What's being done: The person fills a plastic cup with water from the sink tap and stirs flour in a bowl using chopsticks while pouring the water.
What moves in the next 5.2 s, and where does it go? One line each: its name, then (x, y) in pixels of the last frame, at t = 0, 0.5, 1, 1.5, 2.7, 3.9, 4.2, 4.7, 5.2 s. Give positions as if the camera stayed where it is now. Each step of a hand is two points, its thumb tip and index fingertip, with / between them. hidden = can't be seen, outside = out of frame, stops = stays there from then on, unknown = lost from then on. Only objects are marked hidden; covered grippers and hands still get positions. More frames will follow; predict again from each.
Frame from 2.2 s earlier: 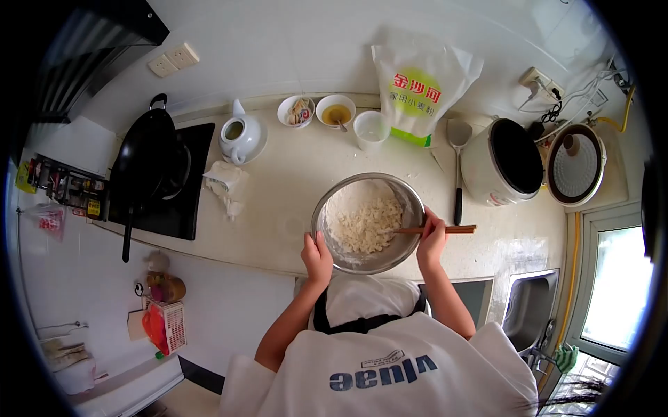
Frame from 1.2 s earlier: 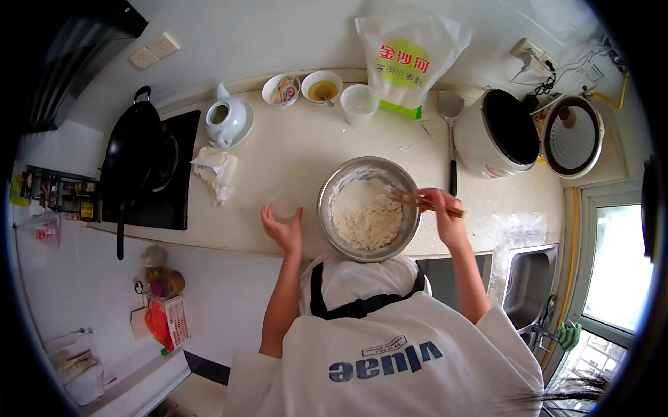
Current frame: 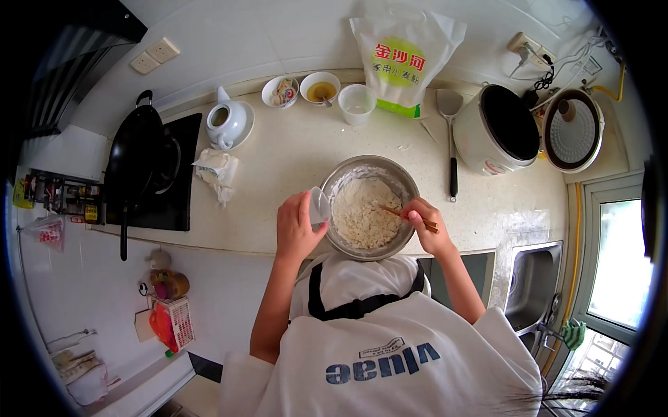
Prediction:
pair of wooden chopsticks: (407, 217) (375, 227) (381, 224) (398, 211) (387, 225) (389, 216) (375, 241) (376, 232) (380, 215)
right hand: (409, 208)/(406, 216) (380, 231)/(375, 226) (385, 229)/(382, 223) (398, 219)/(395, 213) (384, 227)/(381, 221) (385, 230)/(384, 224) (378, 248)/(375, 243) (378, 240)/(377, 234) (379, 225)/(378, 220)

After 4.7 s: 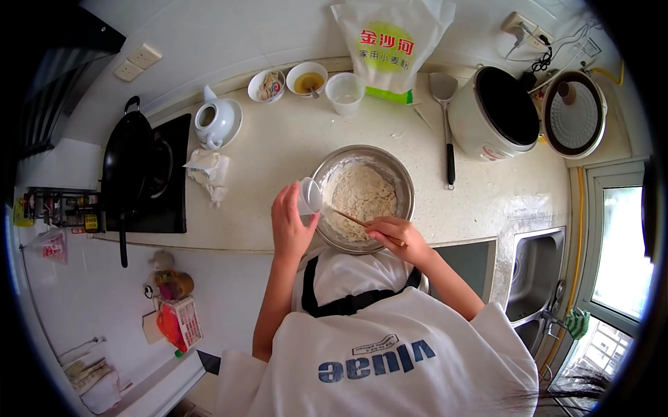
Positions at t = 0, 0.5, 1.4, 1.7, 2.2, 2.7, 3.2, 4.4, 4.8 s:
pair of wooden chopsticks: (368, 226) (373, 209) (372, 216) (392, 203) (392, 220) (375, 238) (395, 199) (370, 223) (399, 199)
small clear plastic cup: (308, 197) (307, 198) (308, 197) (302, 197) (285, 201) (284, 201) (284, 203) (274, 203) (274, 203)
left hand: (316, 211)/(297, 183) (313, 211)/(295, 184) (314, 211)/(301, 183) (313, 210)/(284, 186) (299, 210)/(262, 193) (299, 209)/(262, 193) (299, 211)/(261, 197) (316, 219)/(307, 209) (318, 216)/(315, 201)
right hand: (371, 234)/(370, 228) (372, 219)/(371, 214) (376, 220)/(374, 217) (388, 211)/(387, 204) (391, 226)/(390, 221) (378, 245)/(376, 239) (395, 205)/(392, 202) (373, 225)/(373, 222) (398, 202)/(398, 200)

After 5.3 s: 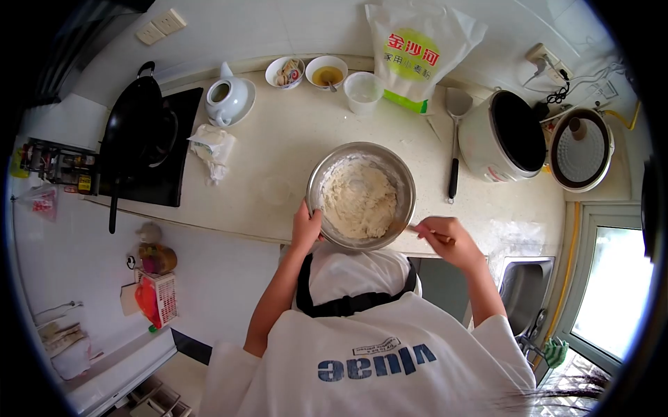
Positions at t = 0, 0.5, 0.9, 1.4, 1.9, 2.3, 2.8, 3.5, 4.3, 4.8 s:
pair of wooden chopsticks: (426, 232) (373, 236) (419, 213) (348, 198) (386, 172) (363, 192) (401, 164) (422, 189) (386, 176) (414, 185)
right hand: (417, 228)/(423, 233) (378, 241)/(377, 239) (429, 187)/(420, 206) (368, 165)/(368, 190) (384, 144)/(384, 168) (377, 168)/(378, 192) (406, 137)/(404, 162) (430, 168)/(427, 189) (399, 154)/(396, 178) (421, 165)/(415, 189)

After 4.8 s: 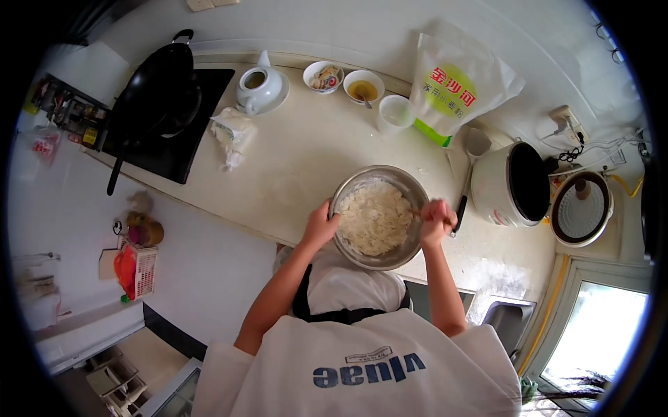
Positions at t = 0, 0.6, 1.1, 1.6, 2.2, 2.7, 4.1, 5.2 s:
pair of wooden chopsticks: (430, 215) (420, 244) (376, 211) (417, 197) (427, 210) (408, 240) (423, 230) (374, 218)
right hand: (441, 198)/(430, 219) (438, 226)/(427, 244) (386, 196)/(384, 217) (423, 175)/(418, 197) (435, 189)/(427, 210) (421, 224)/(413, 241) (429, 215)/(421, 232) (378, 210)/(379, 228)

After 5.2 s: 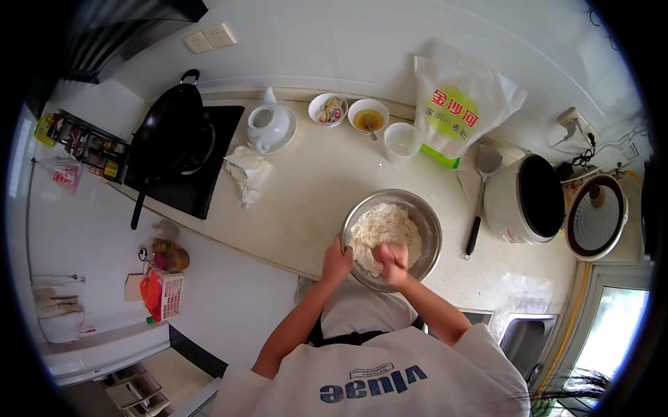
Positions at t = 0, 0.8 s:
pair of wooden chopsticks: (380, 252) (421, 276)
right hand: (383, 246)/(386, 261) (424, 264)/(424, 279)

